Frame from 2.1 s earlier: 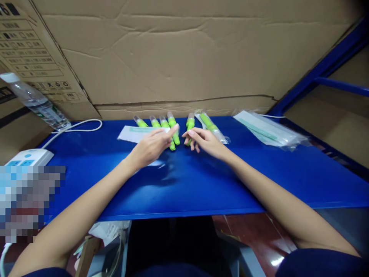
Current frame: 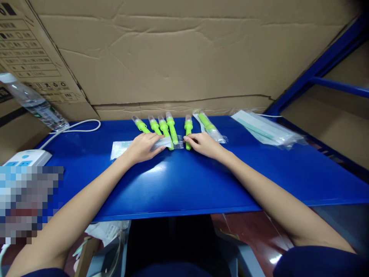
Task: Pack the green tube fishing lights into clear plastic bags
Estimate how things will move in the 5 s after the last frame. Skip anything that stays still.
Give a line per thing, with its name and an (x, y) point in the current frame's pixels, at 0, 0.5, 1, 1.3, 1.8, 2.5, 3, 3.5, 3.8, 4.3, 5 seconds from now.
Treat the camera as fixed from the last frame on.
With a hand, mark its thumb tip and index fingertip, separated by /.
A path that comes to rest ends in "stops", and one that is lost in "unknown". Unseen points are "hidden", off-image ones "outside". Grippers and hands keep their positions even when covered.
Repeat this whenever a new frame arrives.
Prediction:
clear plastic bag with paper insert: (145, 147) (145, 147) (143, 146) (141, 146) (139, 145) (142, 147) (145, 147) (144, 147) (144, 147) (147, 148) (151, 153)
green tube fishing light: (189, 132) (189, 138) (184, 145) (186, 147) (187, 128) (180, 135) (177, 138) (175, 141) (174, 141) (168, 143) (158, 150)
left hand: (165, 148)/(163, 138) (165, 150)/(163, 136) (161, 148)/(159, 132) (160, 144)/(158, 133) (158, 141)/(156, 132) (163, 147)/(160, 133) (161, 152)/(167, 132) (154, 148)/(165, 131) (154, 148)/(164, 133) (155, 149)/(166, 134) (159, 155)/(177, 137)
right hand: (184, 139)/(185, 147) (194, 138)/(184, 132) (196, 142)/(184, 134) (197, 143)/(187, 139) (197, 133)/(194, 124) (191, 138)/(190, 131) (184, 139)/(185, 135) (183, 144)/(182, 137) (184, 144)/(181, 135) (179, 145)/(183, 139) (174, 153)/(172, 145)

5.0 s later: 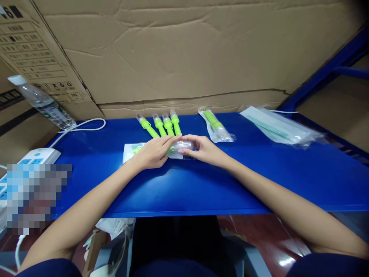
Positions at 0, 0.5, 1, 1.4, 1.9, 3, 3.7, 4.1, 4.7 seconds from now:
clear plastic bag with paper insert: (155, 152) (163, 143) (181, 110) (168, 122) (163, 121) (170, 125) (162, 122) (166, 126) (166, 125)
green tube fishing light: (161, 148) (164, 142) (182, 112) (169, 124) (165, 121) (172, 121) (163, 118) (166, 124) (167, 124)
left hand: (163, 153)/(182, 136) (171, 145)/(188, 130) (177, 134)/(174, 129) (180, 128)/(176, 128) (174, 126)/(168, 126) (181, 136)/(174, 129) (174, 134)/(166, 124) (177, 139)/(171, 130) (178, 140)/(174, 129)
right hand: (179, 152)/(176, 144) (183, 146)/(190, 138) (198, 123)/(207, 121) (181, 138)/(192, 132) (177, 145)/(174, 132) (175, 149)/(180, 140) (180, 151)/(178, 148) (184, 148)/(184, 151) (182, 146)/(186, 149)

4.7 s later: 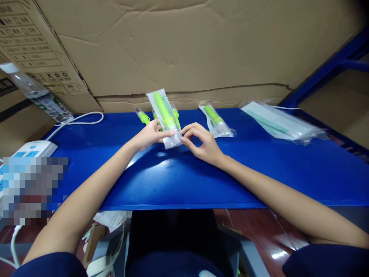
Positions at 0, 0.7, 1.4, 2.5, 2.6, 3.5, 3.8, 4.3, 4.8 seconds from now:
clear plastic bag with paper insert: (165, 119) (164, 117) (165, 117) (167, 118) (167, 118) (171, 116) stops
green tube fishing light: (166, 117) (166, 116) (167, 116) (168, 117) (169, 117) (172, 115) stops
left hand: (177, 134)/(174, 123) (180, 138)/(175, 118) (184, 143)/(176, 120) (189, 144)/(175, 120) (187, 144)/(175, 119) (185, 144)/(177, 120) (186, 141)/(177, 118) stops
right hand: (182, 139)/(186, 143) (184, 134)/(186, 138) (183, 134)/(188, 137) (185, 131)/(193, 139) (184, 131)/(192, 138) (185, 133)/(177, 150) (185, 133)/(179, 150) (185, 131)/(186, 146) (183, 131)/(182, 148)

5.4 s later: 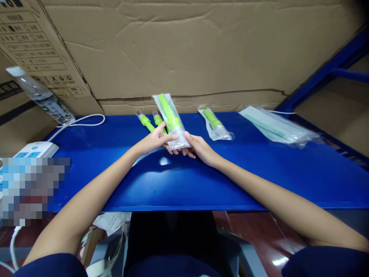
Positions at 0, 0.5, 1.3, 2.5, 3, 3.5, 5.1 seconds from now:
clear plastic bag with paper insert: (171, 121) (171, 122) (162, 115) (166, 118) (166, 118) (188, 114) hidden
green tube fishing light: (172, 119) (173, 120) (162, 115) (167, 118) (167, 119) (188, 114) hidden
left hand: (182, 137)/(177, 124) (182, 142)/(178, 126) (182, 134)/(171, 115) (177, 132)/(171, 126) (177, 131)/(171, 125) (179, 135)/(175, 130) (163, 127)/(163, 122)
right hand: (184, 132)/(181, 148) (185, 132)/(188, 147) (184, 132)/(179, 135) (181, 137)/(185, 127) (183, 132)/(183, 126) (216, 104)/(210, 110) unknown

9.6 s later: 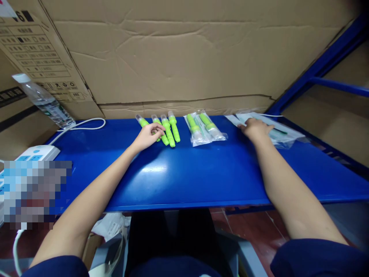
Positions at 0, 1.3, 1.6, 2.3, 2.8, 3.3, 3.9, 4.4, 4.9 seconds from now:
clear plastic bag with paper insert: (243, 123) (172, 139) (172, 139) (153, 135) (148, 143) (145, 145) (142, 144) (131, 132) (131, 130)
green tube fishing light: (174, 126) (174, 126) (174, 126) (174, 126) (175, 140) (174, 144) (168, 151) (163, 148) (163, 149)
left hand: (161, 133)/(165, 131) (169, 137)/(171, 117) (162, 126)/(168, 117) (145, 123)/(138, 112) (148, 127)/(149, 120) (151, 130)/(153, 124) (151, 130)/(153, 126) (153, 129)/(155, 126) (150, 133)/(153, 131)
right hand: (240, 126)/(245, 126) (183, 141)/(176, 142) (182, 141)/(174, 139) (179, 148)/(172, 142) (180, 146)/(170, 141) (177, 150)/(170, 146) (179, 147)/(172, 139) (175, 151)/(172, 143) (175, 155)/(169, 143)

